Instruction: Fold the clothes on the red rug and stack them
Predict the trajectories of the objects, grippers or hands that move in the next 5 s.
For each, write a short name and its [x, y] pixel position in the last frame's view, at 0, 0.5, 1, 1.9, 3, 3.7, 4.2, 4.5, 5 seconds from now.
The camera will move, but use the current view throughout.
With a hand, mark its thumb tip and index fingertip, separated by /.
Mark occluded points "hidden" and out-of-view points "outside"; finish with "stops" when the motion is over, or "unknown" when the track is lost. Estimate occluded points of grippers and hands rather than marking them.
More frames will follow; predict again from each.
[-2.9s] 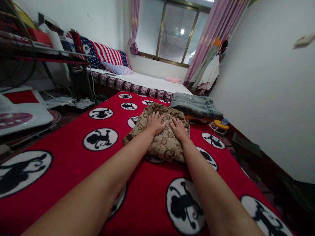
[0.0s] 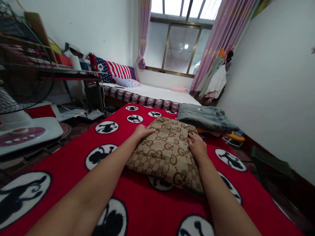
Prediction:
brown patterned garment: [167, 152] [184, 159] [181, 160] [180, 133] [176, 138] [163, 139] [162, 140] stops

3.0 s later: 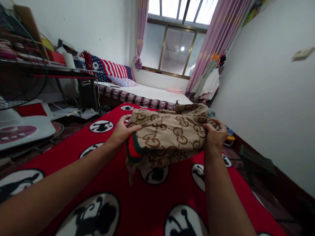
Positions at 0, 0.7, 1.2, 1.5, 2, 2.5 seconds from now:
brown patterned garment: [168, 136] [157, 138] [156, 139] [155, 138] stops
left hand: [143, 126]/[136, 118] [159, 145]/[158, 131] [162, 142]/[165, 132] [168, 139]/[168, 130] [145, 125]/[143, 120] [120, 117]/[125, 117]
right hand: [204, 124]/[210, 118] [169, 139]/[173, 130] [172, 138]/[172, 133] [174, 137]/[175, 134] [174, 136]/[189, 133] [173, 136]/[175, 135]

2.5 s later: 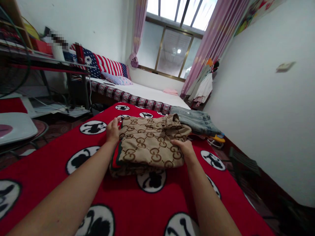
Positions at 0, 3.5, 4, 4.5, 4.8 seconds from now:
brown patterned garment: [150, 143] [193, 115] [180, 108] hidden hidden
folded clothes stack with blue jeans: [196, 122] [195, 131] [199, 107] hidden hidden
maroon sweatshirt: hidden hidden hidden [143, 95] [147, 103]
left hand: [115, 118]/[121, 118] [181, 127]/[185, 117] [169, 125]/[169, 119] [136, 128]/[140, 129] [134, 112]/[133, 103]
right hand: [171, 141]/[173, 139] [210, 134]/[207, 132] [197, 112]/[199, 111] [129, 123]/[127, 121] [127, 130]/[126, 119]

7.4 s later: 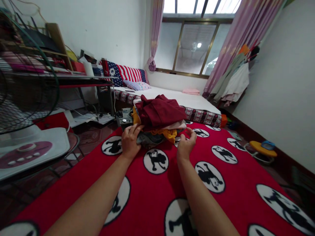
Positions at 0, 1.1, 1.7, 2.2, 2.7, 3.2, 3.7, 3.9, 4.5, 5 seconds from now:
maroon sweatshirt: [160, 111] hidden [201, 213] [205, 222] [204, 220] [201, 213] [206, 216] [214, 221] [216, 212] [189, 204]
pile of pink, yellow and camouflage clothes: [153, 132] [153, 122] stops
left hand: [136, 140]/[143, 126] [141, 149]/[140, 131] [146, 166]/[140, 152] stops

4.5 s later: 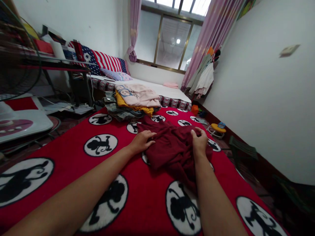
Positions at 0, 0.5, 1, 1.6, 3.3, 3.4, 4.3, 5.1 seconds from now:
maroon sweatshirt: [173, 147] [158, 145] [163, 145] [166, 153] [164, 146] [163, 153] [163, 157] [160, 152]
left hand: [155, 142]/[158, 137] [106, 118]/[109, 117] [154, 138]/[143, 122] [147, 142]/[148, 135] [114, 148]/[116, 152] [108, 170]/[111, 174] [154, 128]/[152, 121] [138, 121]/[141, 120]
right hand: [193, 130]/[197, 128] [185, 135]/[191, 130] [171, 137]/[179, 124] [177, 135]/[179, 137] [203, 168]/[200, 168] [202, 184]/[199, 182] [155, 153]/[153, 152] [155, 152]/[153, 152]

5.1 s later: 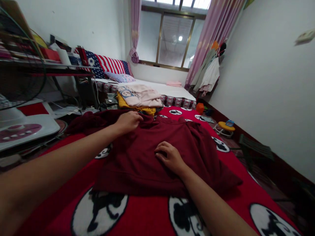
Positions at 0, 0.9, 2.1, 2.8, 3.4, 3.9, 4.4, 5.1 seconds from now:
left hand: [138, 122]/[142, 121] [159, 133]/[157, 128] [153, 121]/[154, 116] [158, 128]/[154, 123] [157, 126]/[154, 124] [157, 127]/[156, 123] [159, 131]/[156, 126] [159, 132]/[154, 126]
right hand: [157, 154]/[154, 153] [213, 131]/[215, 132] [180, 136]/[179, 134] [183, 135]/[181, 132] [183, 132]/[187, 130] [174, 131]/[177, 126] [179, 132]/[178, 129] [204, 136]/[206, 136]

